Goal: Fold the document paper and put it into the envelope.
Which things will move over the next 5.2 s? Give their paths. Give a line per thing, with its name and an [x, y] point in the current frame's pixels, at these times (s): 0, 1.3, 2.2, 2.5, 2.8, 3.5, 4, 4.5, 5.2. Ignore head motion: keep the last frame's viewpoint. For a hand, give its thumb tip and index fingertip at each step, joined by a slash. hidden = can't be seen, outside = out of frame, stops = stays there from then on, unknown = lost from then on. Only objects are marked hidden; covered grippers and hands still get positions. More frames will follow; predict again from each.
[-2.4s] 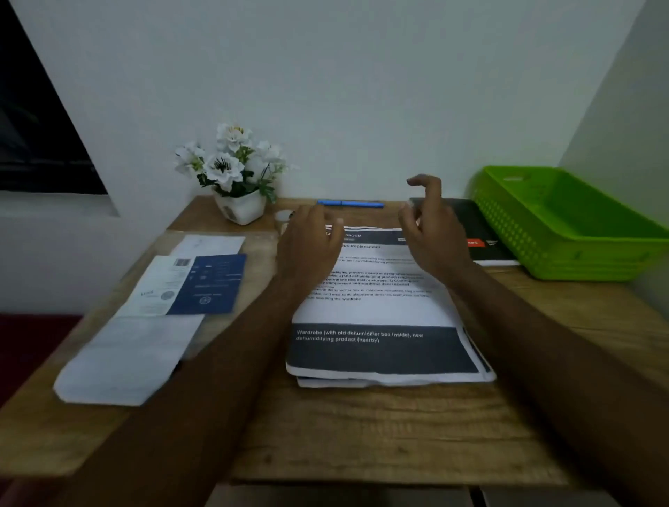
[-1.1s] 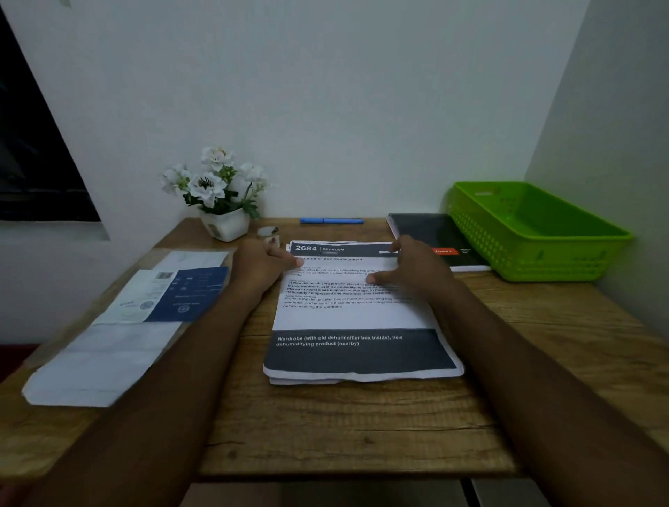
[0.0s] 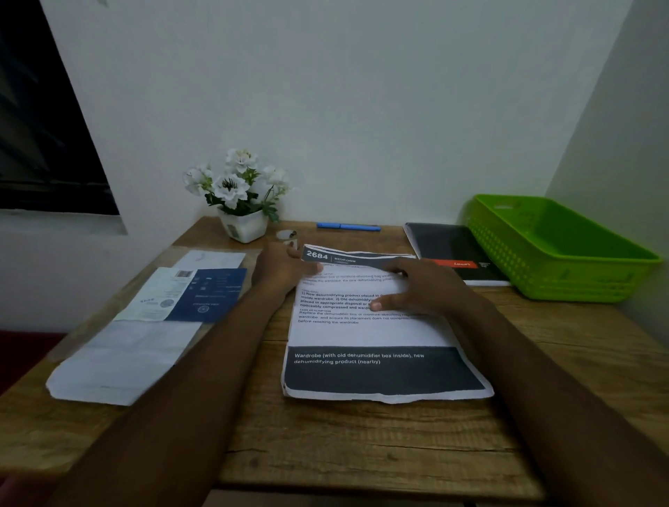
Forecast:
printed document sheet: [368, 319] [398, 384] [382, 344] [395, 369] [390, 372] [392, 386] [387, 356] stops
left hand: [324, 266]/[311, 261] [311, 323]/[321, 305] [312, 288]/[313, 272] [296, 299]/[315, 298] [290, 304]/[315, 302] [328, 334]/[335, 285] [325, 306]/[324, 290] [314, 325]/[324, 314] [331, 354]/[333, 316]
right hand: [369, 304]/[380, 264] [426, 328]/[436, 322] [432, 289]/[426, 271] [454, 311]/[443, 301] [465, 318]/[440, 323] [438, 356]/[445, 282] [442, 332]/[456, 279] [451, 327]/[451, 322] [458, 327]/[440, 325]

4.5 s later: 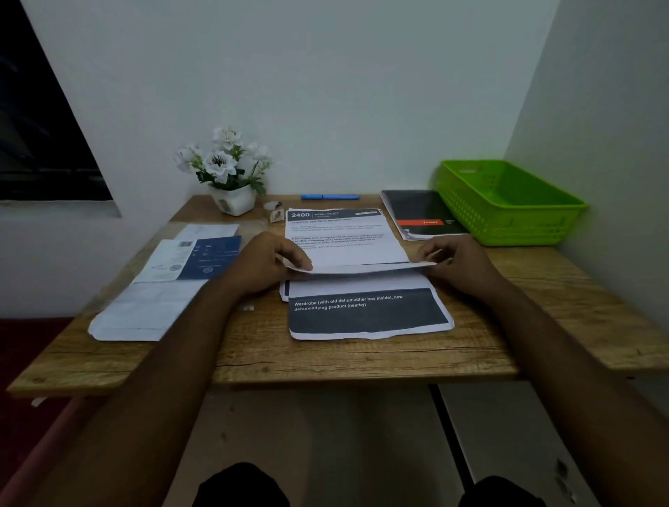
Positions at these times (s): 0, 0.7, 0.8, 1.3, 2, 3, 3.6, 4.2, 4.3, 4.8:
printed document sheet: [364, 293] [364, 294] [364, 295] [364, 288] [369, 280] [370, 299] [370, 320] [346, 323] [352, 321] [368, 318]
left hand: [304, 275]/[311, 265] [319, 295]/[319, 266] [321, 296]/[322, 263] [322, 296]/[323, 256] [328, 294]/[323, 247] [303, 301]/[308, 292] [278, 311]/[304, 310] [339, 325]/[332, 302] [336, 324]/[331, 302] [303, 305]/[320, 298]
right hand: [417, 269]/[415, 264] [423, 269]/[408, 268] [424, 267]/[408, 269] [400, 291]/[400, 254] [403, 291]/[403, 261] [407, 296]/[411, 289] [454, 303]/[416, 306] [359, 331]/[345, 305] [376, 329]/[360, 306] [437, 312]/[425, 299]

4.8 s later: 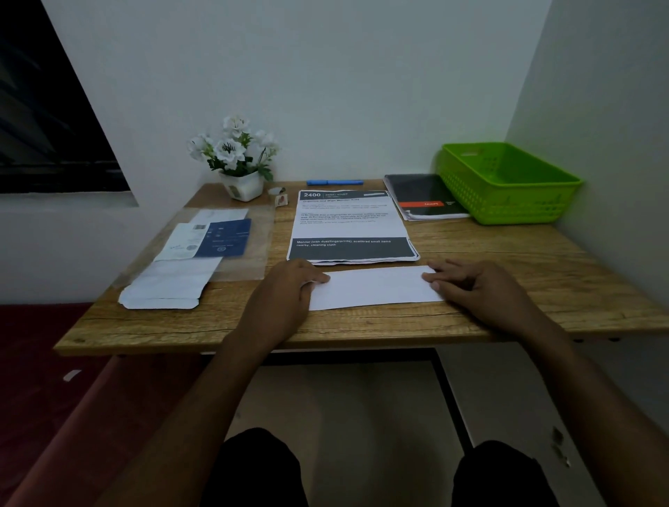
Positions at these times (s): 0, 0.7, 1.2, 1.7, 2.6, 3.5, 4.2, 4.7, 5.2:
white envelope with yellow strip: [174, 278] [174, 278] [174, 278] [162, 285] [141, 277] [165, 247] [330, 165] [331, 218] [320, 244]
left hand: [309, 277]/[325, 271] [284, 286]/[291, 274] [174, 284]/[168, 260] [169, 264]/[172, 258] [164, 255]/[170, 248] [147, 268]/[159, 264] [181, 271]/[190, 256] [237, 221]/[238, 205] [264, 230]/[231, 191]
right hand: [433, 283]/[423, 271] [370, 268]/[360, 259] [203, 299]/[192, 288] [177, 295]/[166, 280] [157, 282]/[155, 266] [193, 232]/[193, 234] [424, 159]/[413, 147] [419, 226]/[415, 206] [398, 216]/[390, 205]

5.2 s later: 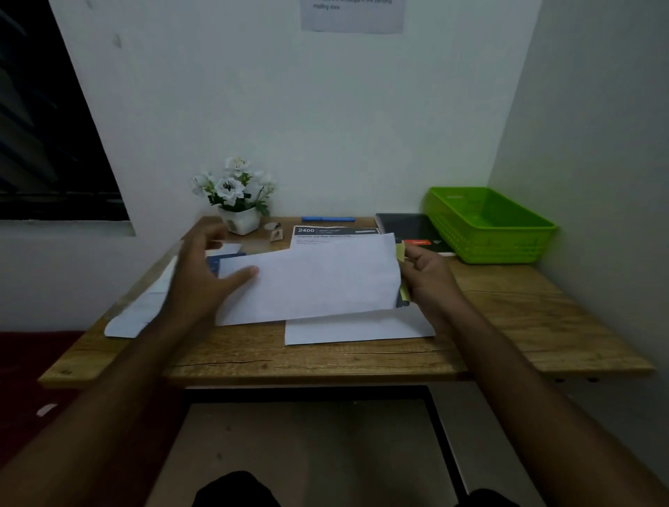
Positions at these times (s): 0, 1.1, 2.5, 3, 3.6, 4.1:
printed document sheet: [360, 327] [360, 327] [362, 326] [387, 304] [396, 257] [388, 274]
white envelope with yellow strip: [311, 280] [292, 284] [228, 272] [211, 265] [221, 267] [225, 264]
left hand: [258, 265]/[229, 228] [337, 319]/[333, 245] [283, 307]/[284, 239] [267, 297]/[268, 229] [272, 298]/[274, 228] [279, 297]/[282, 224]
right hand: [386, 256]/[378, 245] [367, 278]/[369, 270] [394, 337]/[395, 293] [429, 302]/[428, 294] [436, 263]/[437, 254] [425, 269]/[426, 261]

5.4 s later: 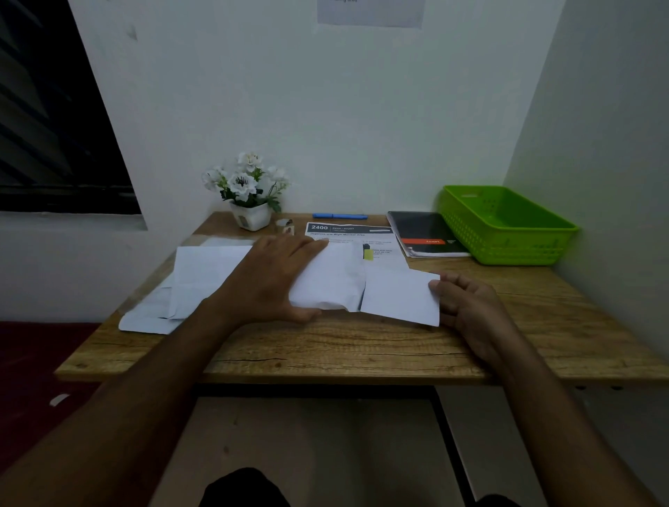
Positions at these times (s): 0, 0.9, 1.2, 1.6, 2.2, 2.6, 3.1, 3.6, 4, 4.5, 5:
printed document sheet: [385, 292] [382, 276] [381, 282] hidden hidden hidden hidden hidden hidden hidden hidden
white envelope with yellow strip: [274, 278] [278, 278] [285, 281] [288, 283] [302, 281] [304, 282] [306, 279] [340, 239] [421, 244] [392, 277] [377, 309]
left hand: [321, 312]/[321, 241] [328, 311]/[327, 240] [336, 313]/[335, 243] [339, 314]/[337, 244] [354, 312]/[362, 247] [357, 311]/[367, 251] [356, 312]/[370, 251] [375, 291]/[379, 239] [355, 254]/[373, 250] [318, 267]/[333, 259] [287, 298]/[289, 299]
right hand: [431, 282]/[429, 276] [406, 286]/[410, 272] [383, 288]/[386, 279] [381, 278]/[377, 271] [384, 280]/[398, 258] [403, 265]/[395, 256] [392, 273]/[394, 266] [398, 261]/[401, 254] [356, 280]/[357, 263] [450, 268]/[458, 254] [454, 300]/[457, 282]

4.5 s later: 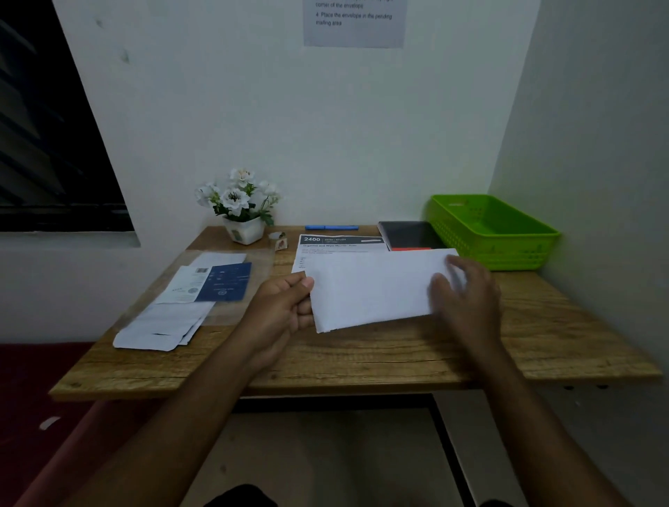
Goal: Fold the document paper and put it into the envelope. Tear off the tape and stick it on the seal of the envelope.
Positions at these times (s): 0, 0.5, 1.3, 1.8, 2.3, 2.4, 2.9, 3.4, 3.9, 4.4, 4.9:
white envelope with yellow strip: [383, 286] [369, 318] [363, 336] [358, 341] stops
small clear tape roll: [278, 239] [278, 239] [278, 239] [278, 239] [278, 239] [278, 239] [274, 240] [274, 240] [289, 250] [288, 244] [278, 244]
left hand: [310, 279]/[324, 271] [280, 310]/[283, 311] [278, 324]/[277, 313] [287, 305]/[290, 305] [286, 262]/[288, 266] [283, 257]/[285, 260] [270, 257]/[272, 260] [274, 250]/[263, 237] [297, 261]/[290, 239] [293, 258]/[286, 238] [287, 253]/[277, 239]
right hand: [438, 275]/[445, 262] [443, 307]/[446, 289] [431, 331]/[442, 316] [434, 295]/[428, 293] [323, 263]/[322, 267] [306, 259]/[306, 263] [283, 246]/[276, 235] [281, 242]/[282, 244] [290, 260]/[296, 249] [300, 252]/[301, 247] [298, 248]/[302, 246]

